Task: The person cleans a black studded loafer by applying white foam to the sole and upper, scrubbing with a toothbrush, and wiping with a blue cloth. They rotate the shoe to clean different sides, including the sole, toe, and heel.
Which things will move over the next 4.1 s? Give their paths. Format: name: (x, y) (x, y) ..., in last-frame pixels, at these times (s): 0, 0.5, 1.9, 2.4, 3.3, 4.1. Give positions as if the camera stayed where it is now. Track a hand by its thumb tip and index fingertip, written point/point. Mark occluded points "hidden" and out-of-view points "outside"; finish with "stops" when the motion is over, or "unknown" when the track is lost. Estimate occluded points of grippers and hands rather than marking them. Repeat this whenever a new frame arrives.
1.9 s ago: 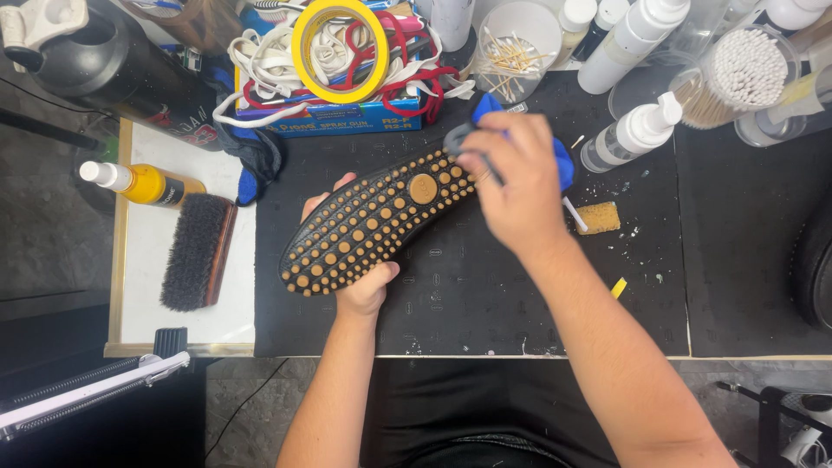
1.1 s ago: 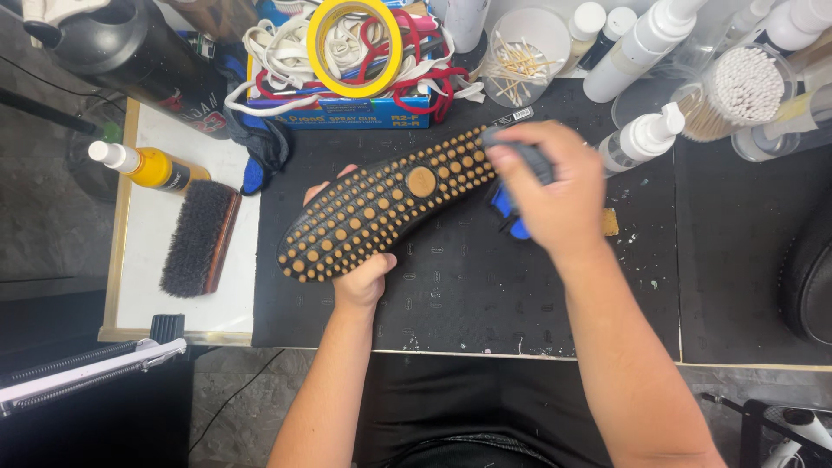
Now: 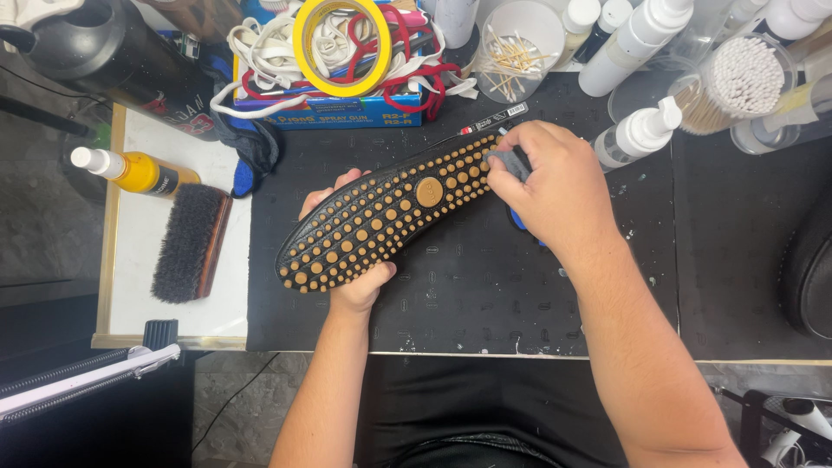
black studded loafer with shoe tree: (400, 212) (399, 207) (424, 246) (399, 208) (440, 236) (466, 241)
blue and grey cloth: (516, 179) (523, 164) (538, 238) (715, 208) (711, 202) (702, 201)
left hand: (396, 265)/(330, 193) (399, 264)/(334, 194) (436, 300)/(414, 251) (314, 274)/(338, 218) (398, 274)/(417, 260) (542, 291)/(556, 254)
right hand: (494, 164)/(509, 149) (511, 113)/(519, 114) (458, 267)/(452, 253) (694, 213)/(720, 187) (479, 217)/(519, 155) (735, 202)/(736, 194)

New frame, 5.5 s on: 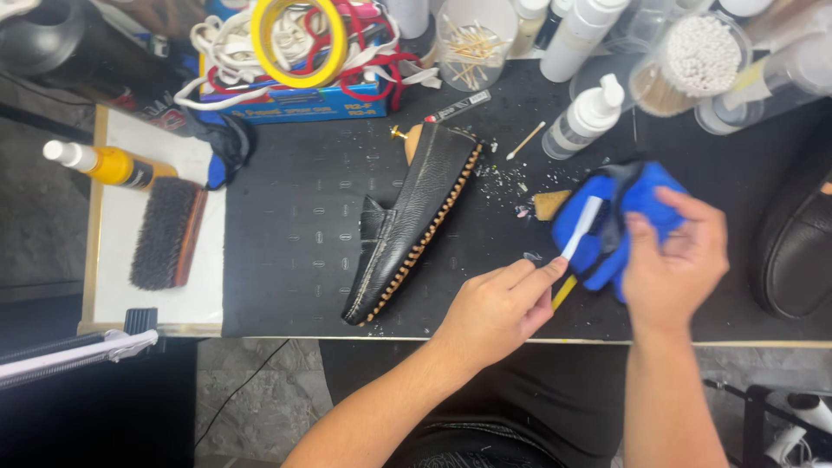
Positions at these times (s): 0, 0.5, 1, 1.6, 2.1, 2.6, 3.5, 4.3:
blue and grey cloth: (621, 227) (620, 206) stops
pale blue toothbrush: (577, 234) (473, 206) (414, 210) stops
clear foam bottle with white pump: (582, 121) (582, 121) (545, 146) (457, 162) (457, 192) (434, 245) (411, 308) (426, 281)
left hand: (549, 300)/(564, 260) (484, 253)/(473, 215) (369, 145)/(368, 113) (371, 130)/(373, 131) (373, 130)/(372, 131) (373, 131)/(372, 132) (362, 122)/(364, 123) (361, 123)/(362, 124)
right hand: (631, 213)/(660, 194) (557, 164)/(641, 107) (520, 178)/(557, 91) (434, 185)/(402, 124) (434, 213)/(402, 150) (418, 266)/(381, 208) (407, 334)/(354, 289) (421, 298)/(376, 250)

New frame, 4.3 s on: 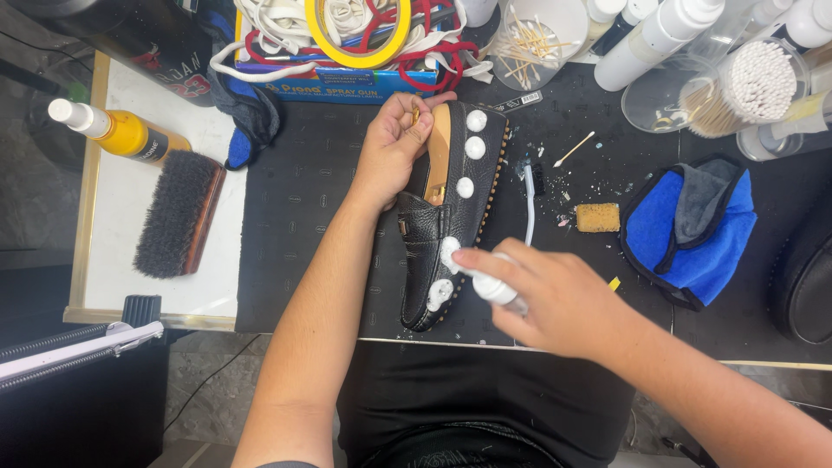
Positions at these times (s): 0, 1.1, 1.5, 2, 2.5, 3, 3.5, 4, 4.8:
black studded loafer with shoe tree: (450, 217) (450, 217) (442, 221) (436, 225) stops
pale blue toothbrush: (530, 218) (530, 218) (530, 218) (530, 218) (530, 218) (530, 218) (530, 218) (541, 207) (539, 138)
clear foam bottle with white pump: (499, 287) (517, 203) (535, 182) (565, 168) (577, 148) (662, 136) (675, 144) stops
left hand: (429, 111)/(429, 112) (433, 112)/(436, 111) (439, 118)/(440, 114) (445, 121)/(445, 122) (445, 122)/(446, 124) (436, 121)/(437, 118) (430, 121)/(434, 111) stops
right hand: (501, 307)/(459, 254) (511, 226)/(480, 166) (519, 209)/(520, 132) (555, 198)/(552, 131) (548, 178)/(586, 92) (623, 165)/(668, 102) (674, 186)/(781, 97) (545, 227)/(556, 218) (544, 161)/(537, 144)

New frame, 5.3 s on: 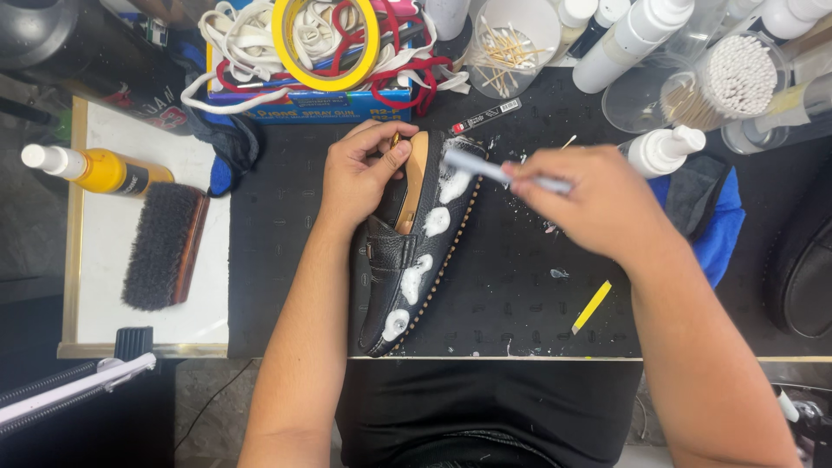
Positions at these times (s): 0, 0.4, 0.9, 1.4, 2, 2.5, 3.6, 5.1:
pale blue toothbrush: (504, 174) (495, 153) (520, 155) (483, 214) (467, 256) (446, 335) (434, 349) (477, 191)
left hand: (408, 145)/(413, 129) (410, 144)/(415, 128) (410, 145)/(415, 128) (409, 144)/(414, 128) (397, 134)/(394, 128) (389, 127)/(389, 122) (389, 129)/(389, 125) (402, 137)/(405, 125)
right hand: (513, 184)/(506, 171) (504, 176)/(498, 163) (533, 179)/(528, 162) (497, 239)/(492, 224) (491, 289)/(481, 272) (497, 350)/(466, 321) (494, 363)/(462, 334) (517, 216)/(503, 199)

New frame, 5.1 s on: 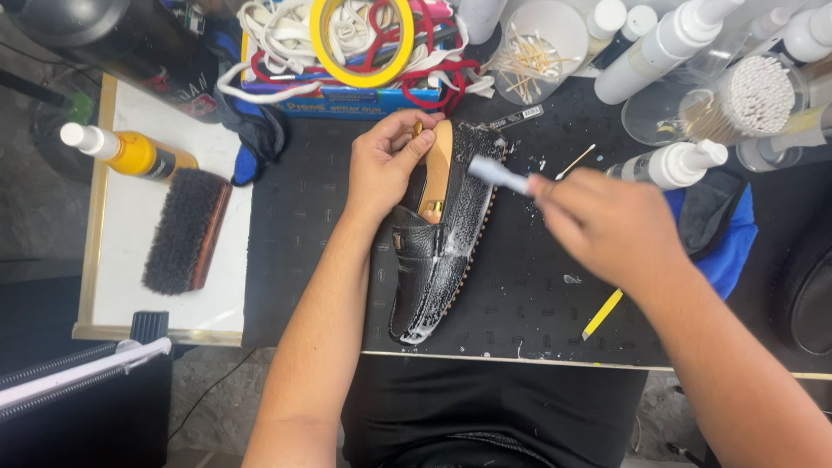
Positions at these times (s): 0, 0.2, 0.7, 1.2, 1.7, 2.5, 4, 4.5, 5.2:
pale blue toothbrush: (523, 185) (514, 191) (501, 228) (541, 168) (523, 189) (514, 149) (513, 181) (502, 223) (462, 313)
right hand: (545, 215)/(532, 199) (533, 213)/(536, 213) (526, 241)/(514, 226) (552, 193)/(550, 177) (530, 203)/(531, 186) (525, 164)/(524, 148) (528, 203)/(524, 183) (525, 230)/(517, 212) (487, 328)/(472, 308)

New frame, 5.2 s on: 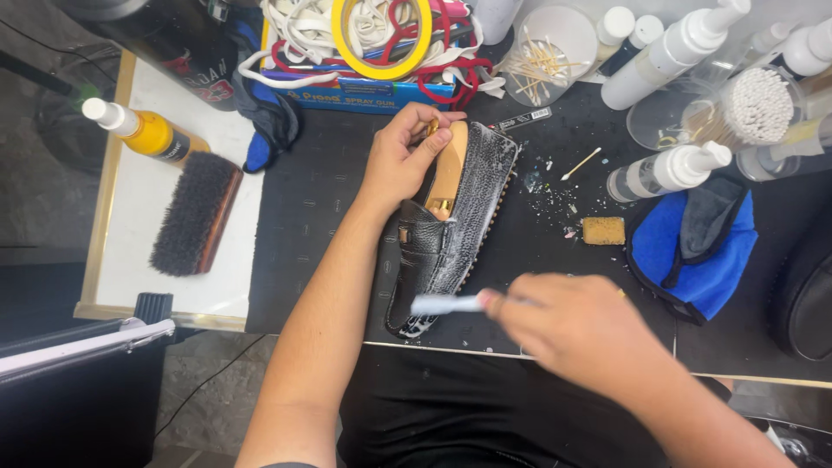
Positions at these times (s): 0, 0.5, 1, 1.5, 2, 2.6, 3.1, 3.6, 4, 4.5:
pale blue toothbrush: (473, 303) (445, 338) (498, 282) (457, 343) (488, 311) (508, 280) (497, 277) (539, 158) (529, 170) (556, 164)
right hand: (498, 318)/(484, 298) (476, 347)/(468, 332) (499, 311)/(505, 306) (493, 365)/(479, 336) (499, 337)/(498, 326) (516, 304)/(514, 295) (514, 289)/(517, 279) (540, 179)/(549, 177) (533, 186)/(539, 180) (557, 184)/(563, 184)

